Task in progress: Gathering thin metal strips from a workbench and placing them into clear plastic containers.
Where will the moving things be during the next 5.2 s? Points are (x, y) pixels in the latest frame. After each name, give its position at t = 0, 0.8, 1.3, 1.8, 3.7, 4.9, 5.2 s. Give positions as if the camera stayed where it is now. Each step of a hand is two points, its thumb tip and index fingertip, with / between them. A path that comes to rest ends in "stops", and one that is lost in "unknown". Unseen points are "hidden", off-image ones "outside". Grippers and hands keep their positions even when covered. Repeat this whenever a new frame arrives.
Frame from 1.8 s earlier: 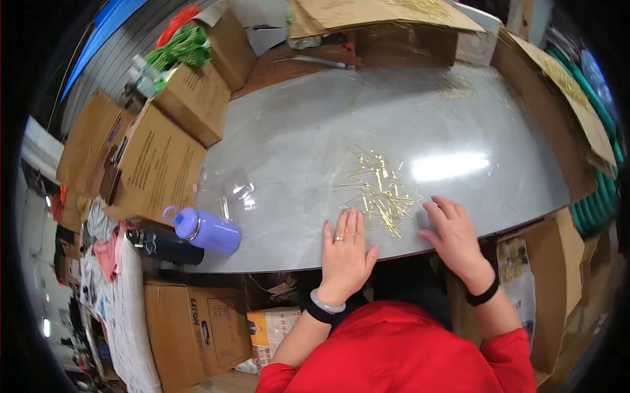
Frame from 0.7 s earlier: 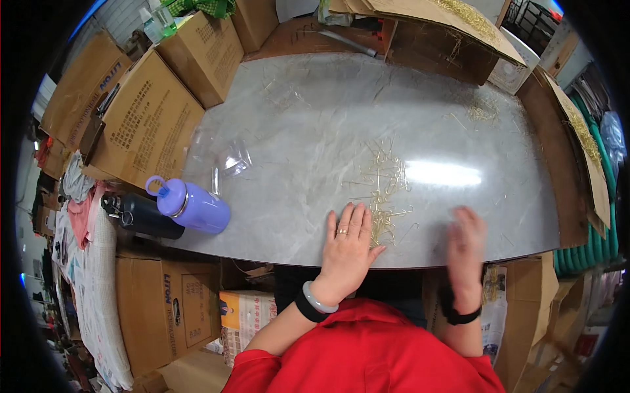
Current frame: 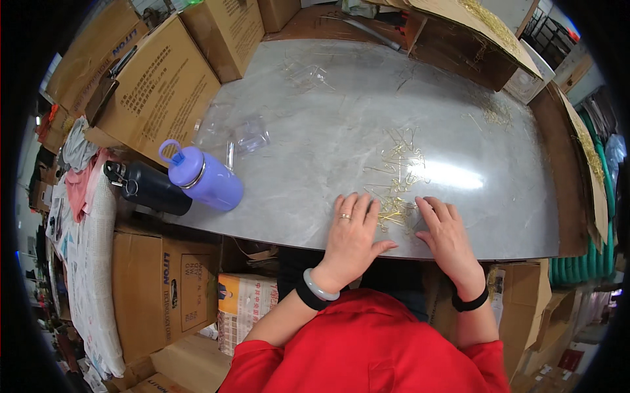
bunch of thin gold metal strips: (396, 196) (400, 214) (397, 214) (396, 216) (399, 223) (374, 229) (384, 224)
left hand: (388, 240)/(377, 201) (393, 237)/(393, 207) (391, 237)/(382, 200) (398, 244)/(387, 200) (394, 242)/(393, 205) (366, 239)/(374, 197) (381, 245)/(388, 200)
right hand: (420, 233)/(420, 202) (419, 197)/(417, 179) (426, 230)/(422, 208) (404, 190)/(409, 181) (413, 240)/(410, 209) (386, 247)/(387, 213) (411, 244)/(413, 208)

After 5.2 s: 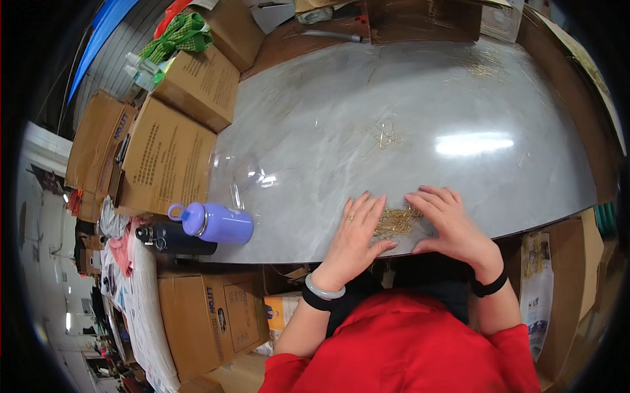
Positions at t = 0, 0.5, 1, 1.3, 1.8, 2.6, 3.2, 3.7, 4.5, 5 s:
bunch of thin gold metal strips: (395, 221) (391, 227) (394, 227) (394, 225) (395, 231) (375, 228) (375, 230) (381, 223) (378, 228) (390, 221)
left hand: (392, 243)/(385, 198) (393, 236)/(391, 205) (390, 239)/(386, 203) (388, 239)/(388, 206) (392, 243)/(390, 204) (369, 239)/(365, 207) (360, 231)/(355, 204) (366, 240)/(365, 213) (359, 213)/(356, 210) (386, 234)/(381, 202)
right hand: (420, 236)/(409, 200) (410, 243)/(400, 208) (403, 236)/(402, 207) (403, 235)/(402, 208) (410, 241)/(400, 211) (387, 242)/(377, 218) (396, 234)/(384, 225) (402, 225)/(391, 215) (400, 230)/(388, 218) (412, 221)/(401, 201)

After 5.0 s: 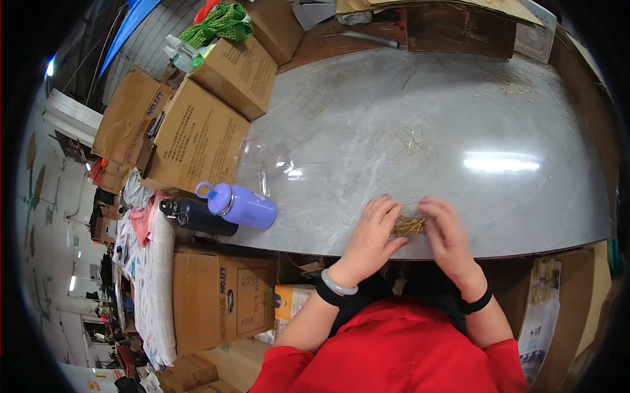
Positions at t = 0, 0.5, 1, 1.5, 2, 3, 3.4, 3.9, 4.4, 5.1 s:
bunch of thin gold metal strips: (408, 226) (410, 226) (416, 224) (412, 220) (414, 223) (399, 234) (420, 210) (413, 214) (428, 200) (426, 198)
clear plastic container: hidden hidden hidden hidden hidden hidden (252, 178) (253, 179) (338, 210) (377, 274)
clear plastic container: (279, 161) (279, 161) (279, 161) (279, 161) (279, 161) (279, 161) (279, 161) (284, 167) (365, 197) (357, 212)
clear plastic container: hidden hidden hidden hidden hidden hidden hidden hidden (319, 187) (322, 200)
left hand: (403, 239)/(402, 207) (404, 237)/(400, 209) (407, 240)/(408, 209) (397, 239)/(402, 207) (407, 240)/(406, 208) (392, 239)/(391, 197) (377, 203)/(358, 165) (290, 148)/(255, 155) (362, 184)/(352, 173) (368, 281)/(374, 271)
right hand: (429, 229)/(421, 207) (430, 236)/(414, 201) (421, 237)/(417, 205) (409, 237)/(421, 197) (429, 219)/(426, 212) (406, 241)/(398, 220) (444, 223)/(433, 205) (436, 224)/(426, 209) (448, 216)/(442, 197) (443, 215)/(437, 194)

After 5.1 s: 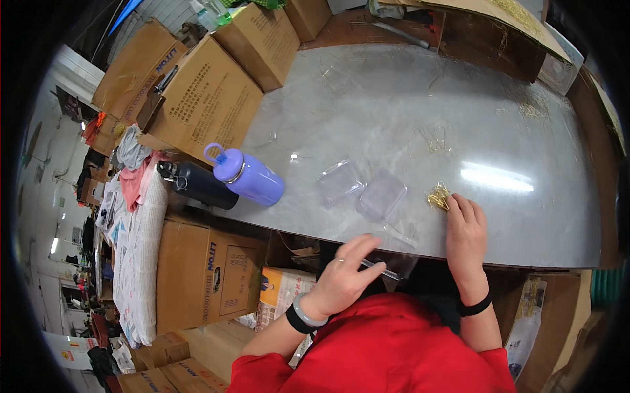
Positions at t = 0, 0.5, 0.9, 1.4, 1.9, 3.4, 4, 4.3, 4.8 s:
bunch of thin gold metal strips: (439, 197) (409, 209) (404, 217) (388, 238) (375, 264) (431, 226) (417, 226) (410, 239) (414, 228)
clear plastic container: (384, 267) (388, 276) (383, 272) (387, 266) (377, 267) (433, 220) (418, 223) stops
left hand: (373, 273)/(382, 263) (370, 290)/(382, 284) (371, 276)/(380, 267) (375, 278)/(383, 270) (375, 279)/(380, 272) (425, 245)/(430, 213) (422, 246)/(409, 197) (424, 247)/(407, 196) (426, 247)/(407, 192)
right hand: (454, 217)/(451, 196) (427, 231)/(421, 210) (422, 236)/(415, 215) (409, 259)/(403, 234) (395, 284)/(385, 267) (441, 232)/(447, 205) (410, 231)/(419, 221) (414, 239)/(412, 236) (420, 236)/(417, 226)

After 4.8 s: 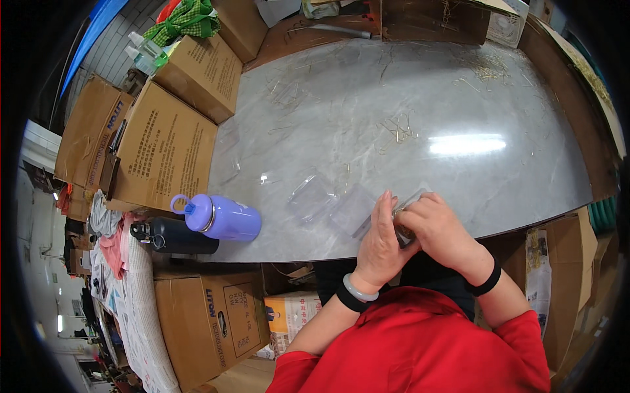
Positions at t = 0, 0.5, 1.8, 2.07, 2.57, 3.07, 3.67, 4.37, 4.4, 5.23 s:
bunch of thin gold metal strips: (401, 224) (413, 214) (403, 204) (401, 204) (402, 208) (402, 206) (405, 211) (375, 189) (371, 188) (361, 182)
small bunch of thin gold metal strips: (400, 128) (400, 128) (400, 128) (382, 132) (391, 135) (363, 131) (383, 175) (441, 183) (442, 183) (439, 210)
clear plastic container: (405, 217) (410, 214) (399, 202) (400, 202) (400, 207) (402, 204) (403, 212) (373, 189) (371, 188) (361, 183)
left hand: (418, 238)/(384, 191) (415, 231)/(398, 194) (409, 232)/(389, 199) (407, 239)/(389, 202) (408, 235)/(388, 203) (404, 227)/(388, 197) (408, 227)/(391, 196) (385, 218)/(381, 193) (388, 223)/(384, 196) (428, 240)/(415, 192)
right hand: (409, 230)/(403, 222) (419, 186)/(412, 167) (390, 74)/(393, 61) (402, 117)/(395, 99) (400, 83)/(406, 66) (381, 162)/(362, 137) (381, 184)/(358, 174) (458, 204)/(451, 176) (461, 202)/(457, 170) (460, 225)/(462, 198)

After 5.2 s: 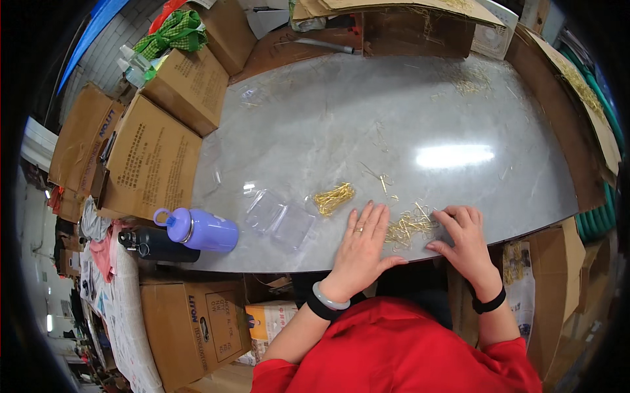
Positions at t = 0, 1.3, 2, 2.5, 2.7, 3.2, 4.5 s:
small bunch of thin gold metal strips: (409, 226) (395, 232) (389, 230) (391, 224) (396, 227) (392, 228) (416, 232)
left hand: (400, 255)/(387, 208) (395, 245)/(386, 205) (382, 240)/(379, 217) (374, 238)/(374, 223) (377, 234)/(379, 224) (382, 240)/(384, 216) (405, 247)/(410, 218)
right hand: (433, 240)/(435, 214) (402, 246)/(405, 205) (397, 247)/(390, 218) (399, 247)/(397, 223) (398, 246)/(399, 218) (399, 242)/(398, 218) (418, 251)/(420, 210)

